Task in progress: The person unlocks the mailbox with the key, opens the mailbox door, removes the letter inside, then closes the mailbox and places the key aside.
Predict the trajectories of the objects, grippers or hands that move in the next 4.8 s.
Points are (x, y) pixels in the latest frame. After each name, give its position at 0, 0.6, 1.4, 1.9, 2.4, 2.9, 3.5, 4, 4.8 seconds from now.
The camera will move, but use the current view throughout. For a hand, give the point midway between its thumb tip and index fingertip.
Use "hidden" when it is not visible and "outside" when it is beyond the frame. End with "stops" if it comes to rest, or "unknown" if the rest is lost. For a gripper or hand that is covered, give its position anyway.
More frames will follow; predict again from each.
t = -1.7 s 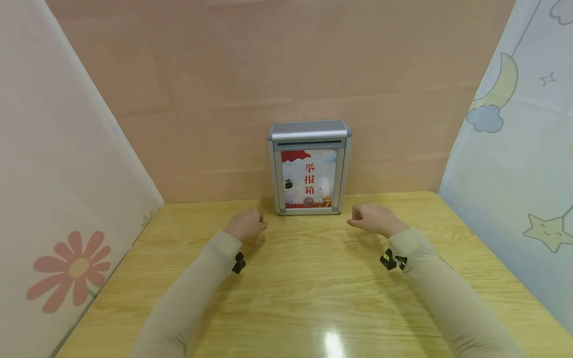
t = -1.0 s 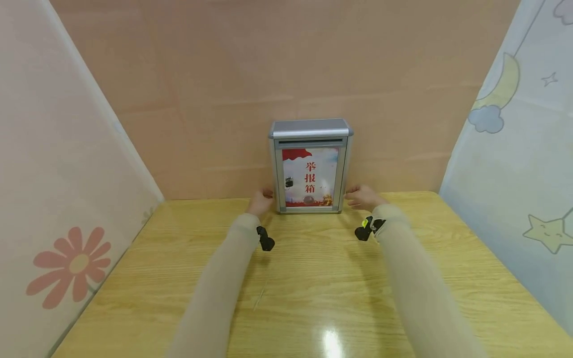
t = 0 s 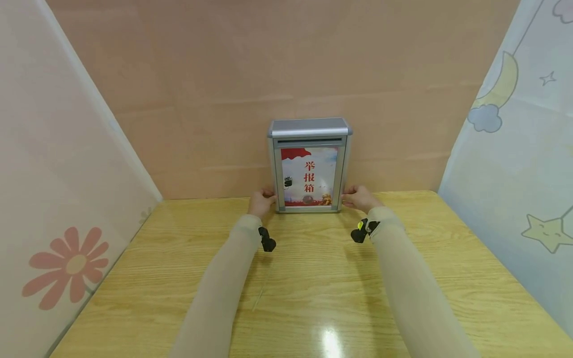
right hand: (348, 196) (348, 196) (348, 197) (348, 196) (348, 200) (311, 204) (294, 184) stops

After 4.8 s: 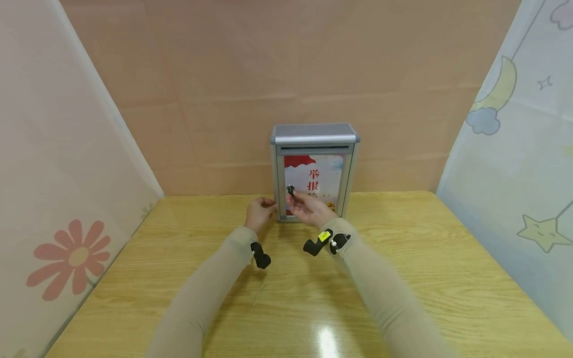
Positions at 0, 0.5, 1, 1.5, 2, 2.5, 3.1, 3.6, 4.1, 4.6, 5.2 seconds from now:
small black-headed keys: (291, 191) (291, 190) (291, 189) (290, 189) (290, 189) (295, 203) (311, 210) stops
right hand: (295, 192) (294, 192) (297, 195) (297, 193) (293, 192) (301, 204) (313, 211) (300, 219) (299, 216) (313, 228) (367, 240)

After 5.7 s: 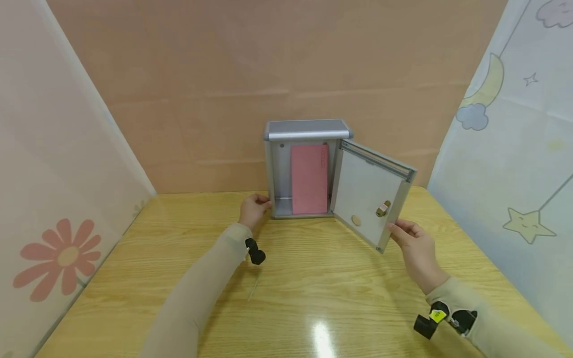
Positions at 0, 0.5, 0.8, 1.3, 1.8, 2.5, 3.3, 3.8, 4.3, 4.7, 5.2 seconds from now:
pink envelope: (310, 179) (310, 179) (310, 179) (310, 179) (310, 179) (311, 180) (314, 182) (312, 182) (306, 186) (249, 156) (235, 194)
left hand: (274, 203) (274, 203) (274, 203) (275, 205) (269, 195) (298, 179) (301, 180) (301, 182) (286, 182) (232, 159) (222, 196)
right hand: (398, 224) (409, 217) stops

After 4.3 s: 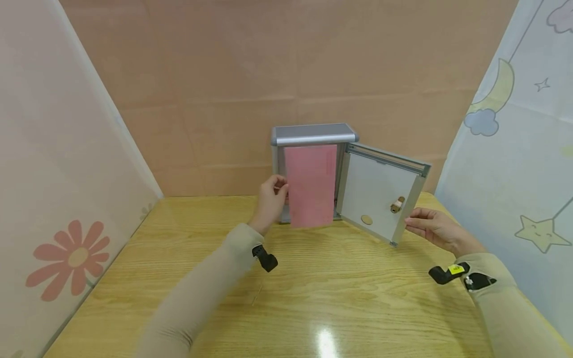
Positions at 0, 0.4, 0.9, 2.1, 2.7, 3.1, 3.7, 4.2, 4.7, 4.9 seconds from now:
pink envelope: (312, 186) (257, 156) (242, 195) (251, 234) (252, 236) (253, 236) (260, 236) stops
left hand: (293, 184) (240, 160) (229, 197) (238, 228) (239, 231) (238, 233) (236, 227) (271, 196) (280, 198) (280, 199)

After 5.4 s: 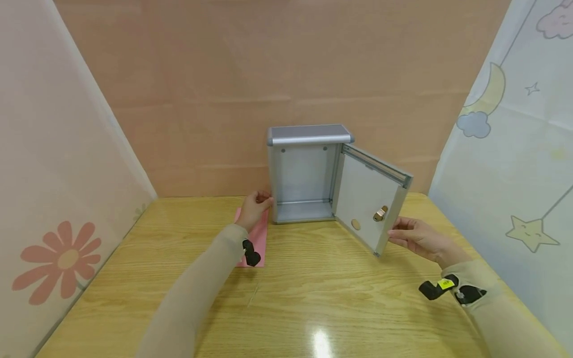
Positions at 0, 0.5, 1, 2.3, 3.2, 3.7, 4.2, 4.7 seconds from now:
small black-headed keys: hidden (368, 223) (368, 223) (368, 223) (307, 211) (306, 210) (294, 201) (288, 193)
right hand: (396, 233) (364, 241) (332, 239) (305, 225) (314, 213) (309, 211) (297, 202) (291, 193)

